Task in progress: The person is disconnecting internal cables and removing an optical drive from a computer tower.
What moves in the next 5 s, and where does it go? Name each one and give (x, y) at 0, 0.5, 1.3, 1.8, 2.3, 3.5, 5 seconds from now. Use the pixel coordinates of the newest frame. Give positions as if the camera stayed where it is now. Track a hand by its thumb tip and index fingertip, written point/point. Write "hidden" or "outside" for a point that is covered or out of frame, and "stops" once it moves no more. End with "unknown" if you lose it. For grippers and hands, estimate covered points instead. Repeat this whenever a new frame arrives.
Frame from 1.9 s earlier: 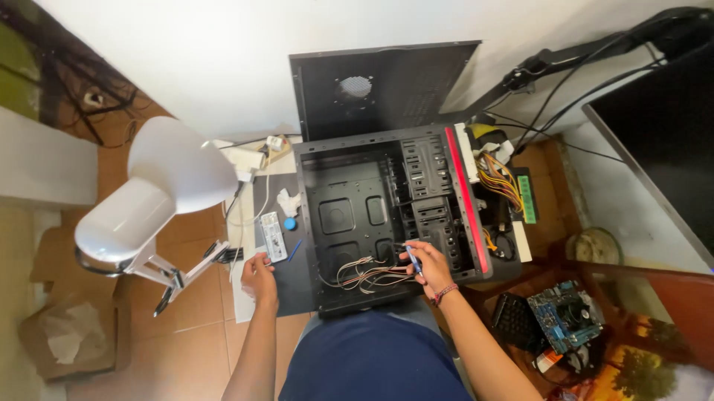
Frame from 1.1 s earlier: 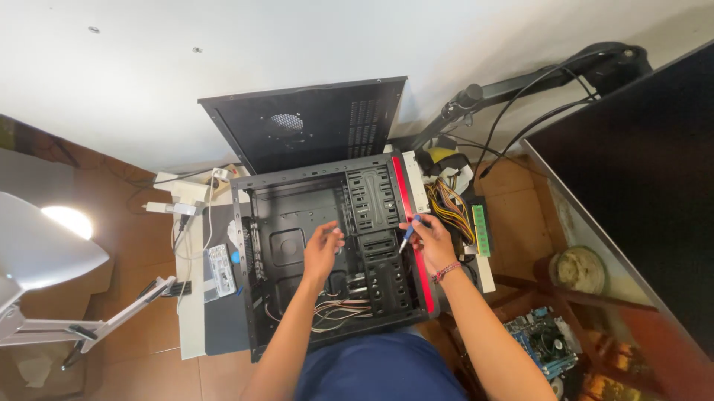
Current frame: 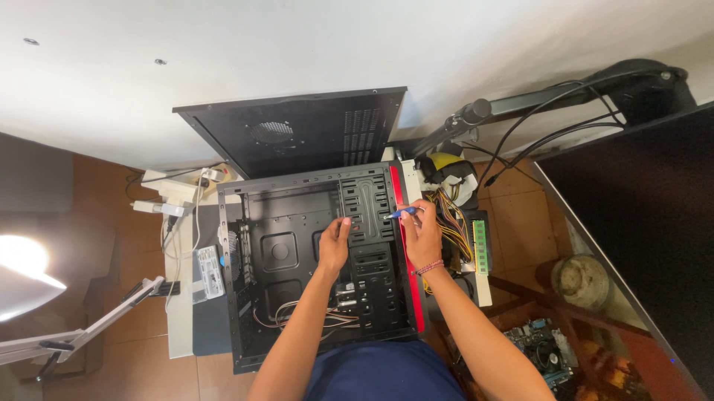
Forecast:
small blue-handled screwdriver: (403, 213) (399, 213) (389, 219) (387, 220) (390, 218) stops
right hand: (404, 214)/(412, 206) (400, 216)/(406, 208) (389, 222)/(388, 214) (391, 224)/(387, 210) (391, 220)/(393, 213) (386, 223)/(390, 217) (394, 217)/(392, 208)

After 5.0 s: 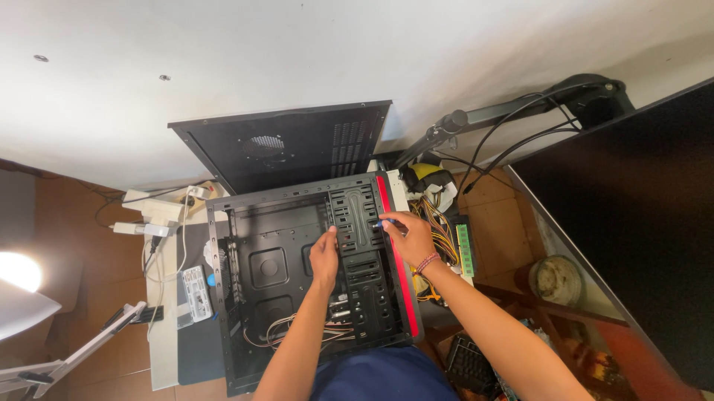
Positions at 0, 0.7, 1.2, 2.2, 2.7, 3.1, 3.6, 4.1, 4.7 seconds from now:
right hand: (385, 224)/(382, 216) (385, 223)/(389, 209) (380, 222)/(376, 211) (380, 224)/(380, 214) (370, 224)/(372, 214) (380, 221)/(370, 212) (374, 225)/(379, 216) (384, 227)/(377, 221) (375, 227)/(386, 225)

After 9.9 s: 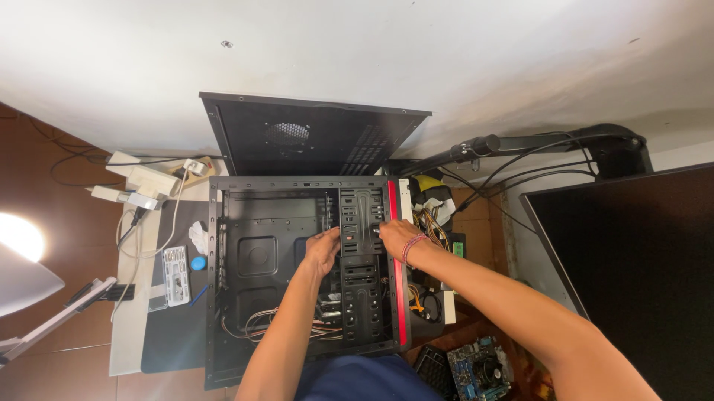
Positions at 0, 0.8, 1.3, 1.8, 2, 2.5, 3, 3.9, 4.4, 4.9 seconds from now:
right hand: (386, 235)/(387, 235) (387, 235)/(388, 236) (381, 232)/(383, 216) (381, 231)/(388, 226) (383, 225)/(394, 213) (381, 231)/(393, 236) (391, 236)/(389, 234) (390, 234)/(391, 233) (390, 237)/(392, 230) (387, 229)/(390, 227)

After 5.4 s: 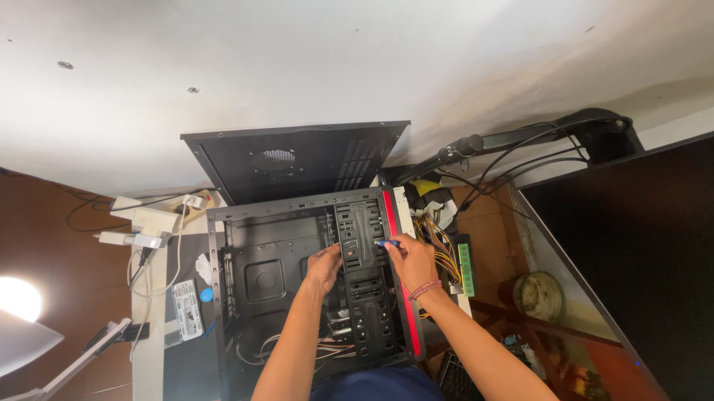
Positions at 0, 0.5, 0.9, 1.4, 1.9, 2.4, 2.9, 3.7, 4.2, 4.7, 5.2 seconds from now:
small blue-handled screwdriver: (387, 243) (384, 245) (383, 242) (383, 244) (383, 243) (413, 252) (418, 272) (420, 250) (413, 249) (413, 250) (408, 251)
left hand: (341, 246)/(343, 243) (341, 245)/(343, 242) (340, 245)/(342, 242) (339, 245)/(343, 242) (341, 245)/(344, 242) (338, 243)/(343, 241) (339, 235)/(344, 238) (365, 245)/(344, 243) stops
right hand: (388, 245)/(391, 240) (392, 248)/(392, 241) (400, 256)/(388, 241) (404, 256)/(386, 244) (390, 248)/(385, 243) (415, 258)/(421, 249) (427, 276)/(426, 269) (421, 256)/(419, 244) (416, 254)/(412, 245) (413, 253)/(410, 244) (410, 252)/(409, 244)

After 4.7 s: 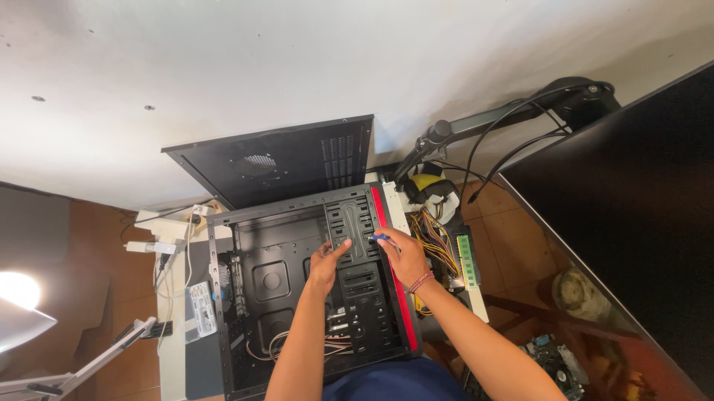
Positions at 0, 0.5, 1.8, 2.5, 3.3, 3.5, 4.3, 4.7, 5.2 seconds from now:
small blue-handled screwdriver: (380, 237) (373, 238) (361, 236) (371, 233) (366, 235) (374, 234) (361, 239) (369, 234) (370, 234)
right hand: (381, 240)/(377, 232) (375, 238)/(375, 231) (365, 242)/(367, 235) (371, 237)/(371, 226) (367, 242)/(365, 229) (373, 239)/(376, 227) (378, 241)/(361, 240) (363, 239)/(364, 232) (366, 239)/(373, 232)

